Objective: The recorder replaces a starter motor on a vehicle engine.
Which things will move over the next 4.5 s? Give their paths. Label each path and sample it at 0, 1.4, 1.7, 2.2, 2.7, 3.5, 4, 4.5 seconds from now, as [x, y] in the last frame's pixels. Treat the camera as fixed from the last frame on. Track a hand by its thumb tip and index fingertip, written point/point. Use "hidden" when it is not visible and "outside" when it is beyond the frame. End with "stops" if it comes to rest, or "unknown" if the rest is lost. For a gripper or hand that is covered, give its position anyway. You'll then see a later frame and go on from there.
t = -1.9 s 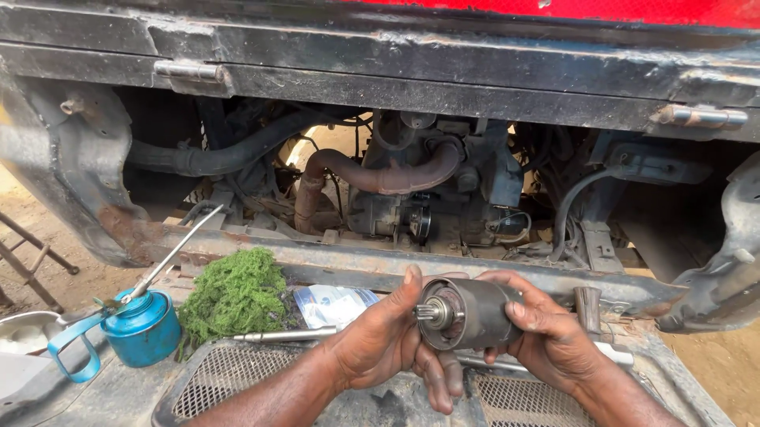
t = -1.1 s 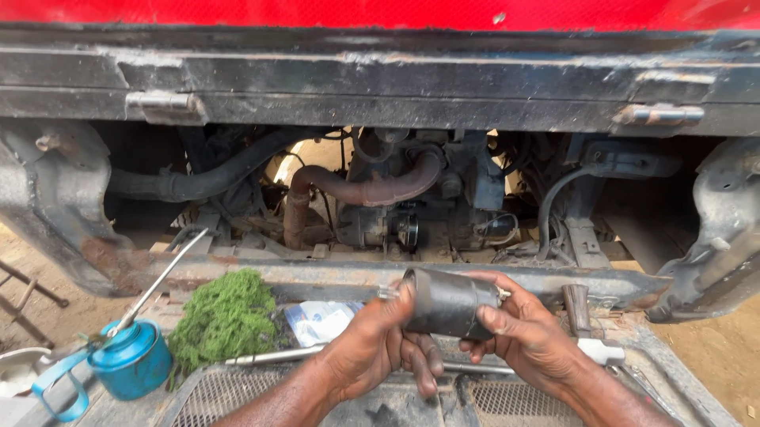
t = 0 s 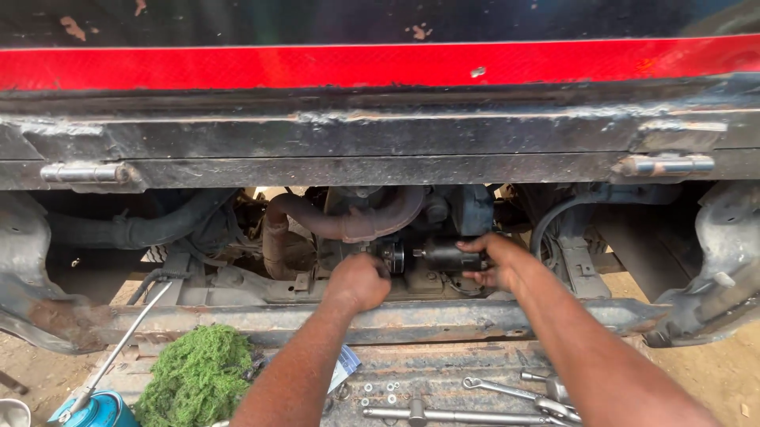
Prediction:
black cylindrical starter motor body: [451, 255] [432, 260] stops
right hand: [460, 246]/[468, 253] [448, 253]/[444, 258] [445, 252]/[443, 258] [443, 258]/[443, 257] [438, 265]/[444, 262] [436, 259]/[445, 258] stops

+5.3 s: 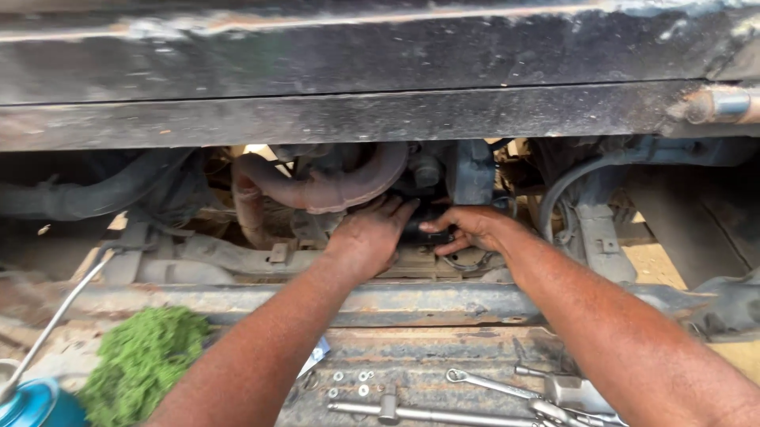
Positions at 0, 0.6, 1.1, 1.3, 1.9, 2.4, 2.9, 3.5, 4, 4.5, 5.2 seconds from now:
black cylindrical starter motor body: [424, 225] [430, 229] [435, 226] [436, 224] [434, 222] [436, 223] [435, 221] [432, 222] [435, 222] [444, 218] [441, 221]
short steel-headed hammer: [575, 393] [575, 393] [575, 393] [575, 393] [649, 354] [479, 231] [504, 202] [478, 223] [496, 219] [502, 215] [485, 221]
left hand: [393, 256]/[410, 200] [413, 251]/[421, 208] [421, 249]/[429, 209] [422, 250]/[430, 211] [420, 247]/[427, 205] [422, 249]/[429, 202] [423, 246]/[430, 199] [420, 246]/[428, 193] [423, 246]/[430, 192] [437, 247]/[440, 203] [431, 245]/[437, 211]
right hand: [425, 229]/[439, 211] [423, 230]/[431, 234] [600, 396]/[604, 344] [653, 369]/[584, 337] [672, 386]/[662, 287] [476, 241]/[476, 237] [503, 208]/[501, 210] [495, 222]/[491, 227] [508, 217]/[502, 221] [520, 206]/[511, 210] [508, 218]/[499, 223]

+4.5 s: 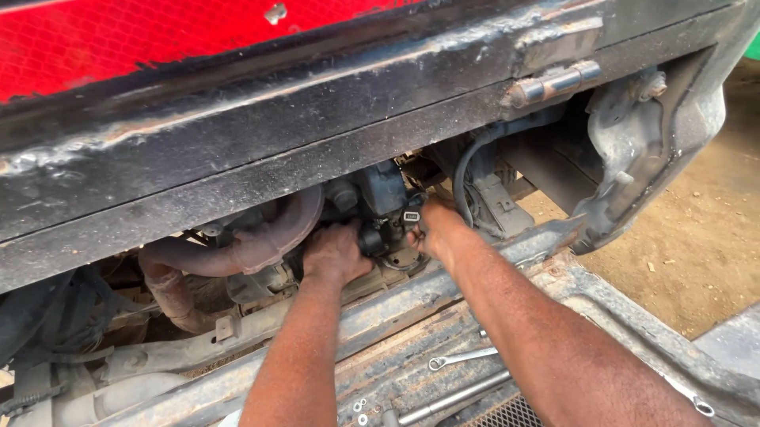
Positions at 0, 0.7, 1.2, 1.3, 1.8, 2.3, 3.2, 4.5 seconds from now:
short steel-headed hammer: [413, 218] [401, 230] [412, 222] [395, 236] [406, 229] [402, 232] [407, 227] [425, 261]
left hand: [369, 268]/[357, 227] [364, 268]/[358, 236] [365, 270]/[356, 235] [365, 271]/[356, 237] [365, 271]/[356, 238] [362, 273]/[354, 240] [361, 273]/[353, 238] [351, 271]/[349, 214]
right hand: [425, 204]/[419, 210] [419, 219]/[414, 225] [425, 218]/[419, 225] [413, 226]/[405, 236] [419, 222]/[414, 227] [422, 223]/[421, 229] [420, 223]/[413, 230] [439, 259]/[435, 241]

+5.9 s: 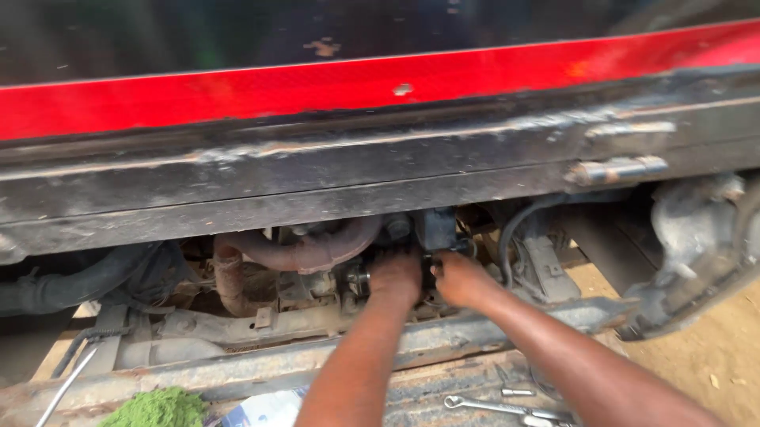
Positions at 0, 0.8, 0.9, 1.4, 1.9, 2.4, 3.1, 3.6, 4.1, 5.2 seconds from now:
black cylindrical starter motor body: [418, 268] [408, 260] stops
left hand: [413, 275]/[413, 257] [418, 260]/[420, 259] [417, 261]/[419, 259] [415, 268]/[415, 262] [418, 260]/[417, 259] [418, 262]/[417, 259] [417, 258]/[418, 256] [416, 257]/[415, 255] [416, 259]/[416, 256] [417, 270]/[416, 262]
right hand: [435, 269]/[436, 264] [435, 252]/[436, 260] [435, 249]/[437, 261] [429, 250]/[435, 262] [427, 246]/[432, 267] [431, 243]/[442, 249] [431, 241]/[436, 260] [429, 243]/[436, 251] [430, 245]/[436, 255] [446, 271]/[441, 266]

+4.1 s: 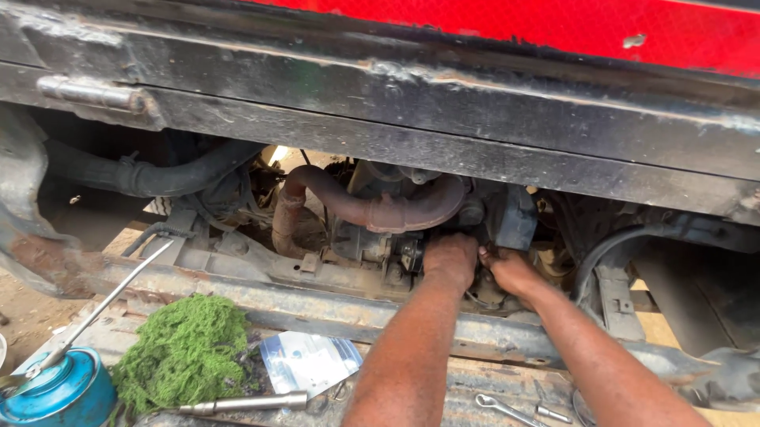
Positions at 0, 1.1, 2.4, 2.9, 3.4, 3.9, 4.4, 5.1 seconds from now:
right hand: [480, 249]/[480, 261] [484, 280]/[479, 274] [487, 278]/[477, 289] [484, 278]/[476, 283] stops

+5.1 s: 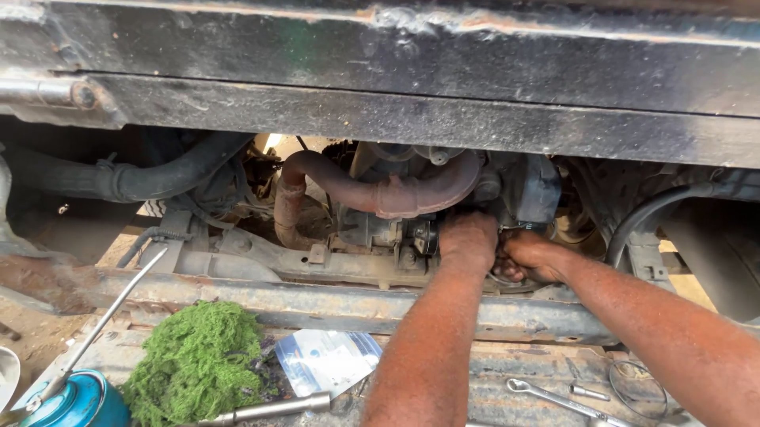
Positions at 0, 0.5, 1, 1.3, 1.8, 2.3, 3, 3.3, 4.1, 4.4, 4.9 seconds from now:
black cylindrical starter motor body: [469, 237] [469, 234] [467, 236] [467, 238] [471, 240] [492, 249] stops
small silver bolt: [589, 393] [589, 393] [589, 393] [589, 393] [589, 393] [641, 403] [741, 424] [743, 416] [736, 420] [754, 421] [744, 401]
left hand: [481, 235]/[478, 232] [480, 235]/[478, 233] [479, 234]/[480, 231] [480, 235]/[480, 233] [481, 248]/[484, 232] [490, 304]/[507, 293] outside outside outside outside outside/[731, 411]
right hand: [499, 252]/[493, 256] [500, 255]/[488, 254] [501, 253]/[494, 258] [502, 253]/[491, 253] [563, 334]/[555, 322] [631, 424]/[610, 395] outside outside outside outside outside

